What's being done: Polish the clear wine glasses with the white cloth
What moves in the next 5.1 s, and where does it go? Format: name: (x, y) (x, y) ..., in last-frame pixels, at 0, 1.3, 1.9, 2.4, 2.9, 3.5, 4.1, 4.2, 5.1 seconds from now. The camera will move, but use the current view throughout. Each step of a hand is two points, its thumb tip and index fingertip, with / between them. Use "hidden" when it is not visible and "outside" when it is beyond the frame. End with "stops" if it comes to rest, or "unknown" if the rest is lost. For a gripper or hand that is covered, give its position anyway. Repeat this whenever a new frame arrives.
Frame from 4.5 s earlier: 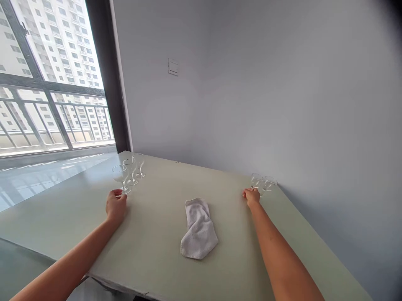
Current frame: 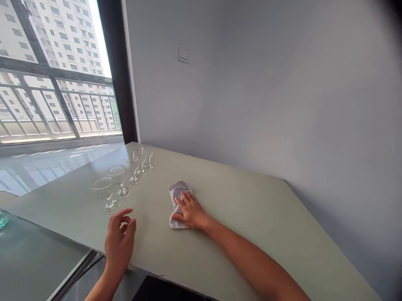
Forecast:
white cloth: (179, 203) (298, 210) (217, 208) (204, 200) (199, 213) (201, 213) (201, 212) (200, 213) (198, 213)
left hand: (133, 220)/(131, 211) (175, 240)/(180, 236) (194, 226)/(199, 210) (200, 193)/(200, 192) (195, 205)/(196, 201) (193, 206)/(191, 201) (186, 193)/(187, 192) (187, 198)/(183, 193) (173, 211)/(177, 201)
right hand: (173, 218)/(176, 198) (285, 208)/(292, 207) (217, 214)/(213, 208) (232, 193)/(217, 196) (217, 217)/(216, 217) (222, 202)/(224, 211) (221, 207)/(216, 201) (222, 207)/(215, 201) (220, 204)/(218, 197)

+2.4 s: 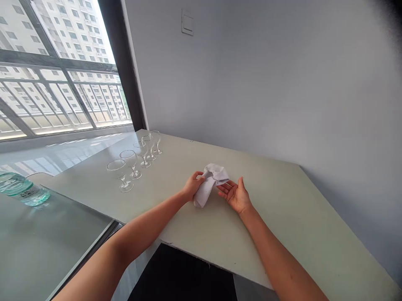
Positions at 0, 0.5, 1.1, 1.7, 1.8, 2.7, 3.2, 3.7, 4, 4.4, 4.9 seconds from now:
white cloth: (210, 182) (205, 193) (207, 193) (207, 193) (206, 193) (204, 194) (203, 195) (212, 193) (213, 190) (209, 189) (209, 191)
left hand: (206, 175)/(206, 174) (201, 186)/(202, 183) (199, 187)/(198, 182) (193, 174)/(193, 174) (193, 179)/(190, 175) (180, 191)/(184, 182) (176, 197)/(183, 188) (177, 205)/(191, 192) (197, 190)/(196, 178) (199, 175)/(201, 172) unknown
right hand: (239, 176)/(223, 178) (222, 198)/(221, 197) (227, 184)/(230, 192) (226, 188)/(222, 183) (227, 188)/(221, 183) (226, 186)/(225, 180) (226, 185)/(223, 180) (198, 204)/(193, 204) (221, 183)/(219, 186) (213, 192)/(210, 191) (213, 191)/(210, 190)

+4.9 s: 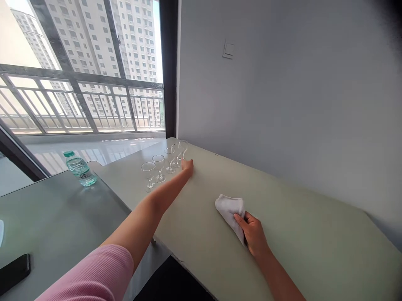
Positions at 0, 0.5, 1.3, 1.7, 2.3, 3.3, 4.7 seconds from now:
white cloth: (231, 213) (232, 211) (245, 205) (239, 210) (236, 209) (239, 211) (243, 193)
clear wine glass: (183, 150) (190, 151) (235, 194) (241, 198) (242, 201) (246, 199) (242, 197)
right hand: (236, 215)/(232, 212) (238, 213)/(234, 210) (257, 196)/(253, 192) (235, 208)/(233, 200) (233, 213)/(232, 203) (246, 205)/(241, 200) (238, 209)/(233, 197)

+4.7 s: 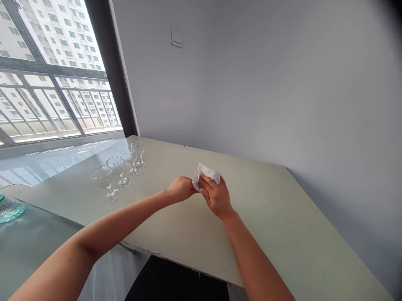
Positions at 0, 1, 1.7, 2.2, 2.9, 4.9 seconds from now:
white cloth: (205, 176) (209, 185) (212, 184) (205, 187) (186, 215) (186, 215)
clear wine glass: (203, 180) (217, 171) (185, 176) (183, 170) (186, 167) (273, 169)
left hand: (198, 189)/(192, 192) (207, 189)/(213, 181) (193, 169)/(187, 168) (190, 164)/(192, 168) (200, 175)/(192, 161) (147, 158)/(134, 159)
right hand: (202, 191)/(197, 182) (211, 182)/(209, 181) (209, 186)/(209, 188) (201, 187)/(200, 183) (194, 180)/(195, 184) (247, 190)/(247, 192)

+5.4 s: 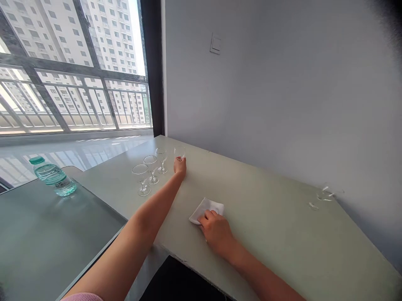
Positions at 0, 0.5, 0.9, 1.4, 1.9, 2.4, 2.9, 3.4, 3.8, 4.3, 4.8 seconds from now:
white cloth: (206, 212) (250, 214) (241, 214) (236, 215) (238, 217) (235, 213) (231, 209) (260, 197) (243, 198) (248, 199) (240, 209)
clear wine glass: (180, 156) (218, 168) (241, 190) (243, 203) (246, 207) (243, 202) (242, 200) (228, 184) (240, 200) (246, 197) (252, 193)
left hand: (184, 158)/(181, 158) (216, 175)/(216, 171) (236, 200)/(232, 183) (235, 209)/(236, 194) (235, 204)/(224, 210) (230, 201)/(231, 198) (231, 202)/(229, 199) (220, 188)/(218, 186) (229, 203)/(225, 205) (235, 198)/(234, 196) (237, 212)/(245, 199)
right hand: (199, 225)/(199, 226) (266, 198)/(261, 197) (257, 201)/(249, 192) (234, 213)/(230, 207) (239, 217)/(235, 215) (241, 209)/(236, 205) (238, 208)/(234, 202) (257, 204)/(254, 195) (239, 204)/(233, 195) (258, 197)/(252, 195) (241, 203)/(240, 205)

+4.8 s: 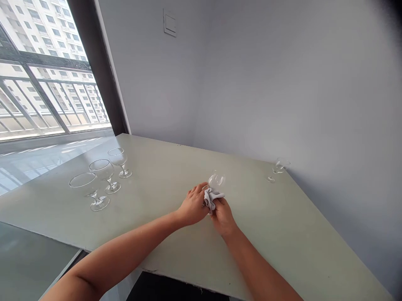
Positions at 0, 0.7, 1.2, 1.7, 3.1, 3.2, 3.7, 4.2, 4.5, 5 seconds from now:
white cloth: (212, 199) (210, 199) (206, 205) (205, 205) (212, 204) (213, 204) (211, 205) (202, 202) (203, 207) (213, 207)
clear wine glass: (215, 183) (194, 189) (192, 183) (183, 175) (264, 167) stops
clear wine glass: (120, 162) (120, 162) (120, 162) (120, 162) (120, 162) (120, 162) (120, 162) (120, 162) (120, 162) (143, 160)
left hand: (208, 204)/(214, 189) (201, 183)/(192, 176) (199, 181)/(196, 182) (202, 184)/(194, 177) (209, 201)/(214, 196) (208, 200)/(214, 197) (203, 191)/(206, 189) (165, 170)/(157, 164) (133, 168)/(113, 169) (151, 161)/(143, 157)
right hand: (209, 194)/(209, 196) (212, 198)/(210, 199) (204, 200)/(202, 195) (205, 198)/(202, 200) (256, 175)/(255, 177) (256, 174)/(256, 176) (259, 175)/(260, 176) (199, 213)/(199, 213) (202, 213)/(206, 220) (220, 195)/(221, 202)

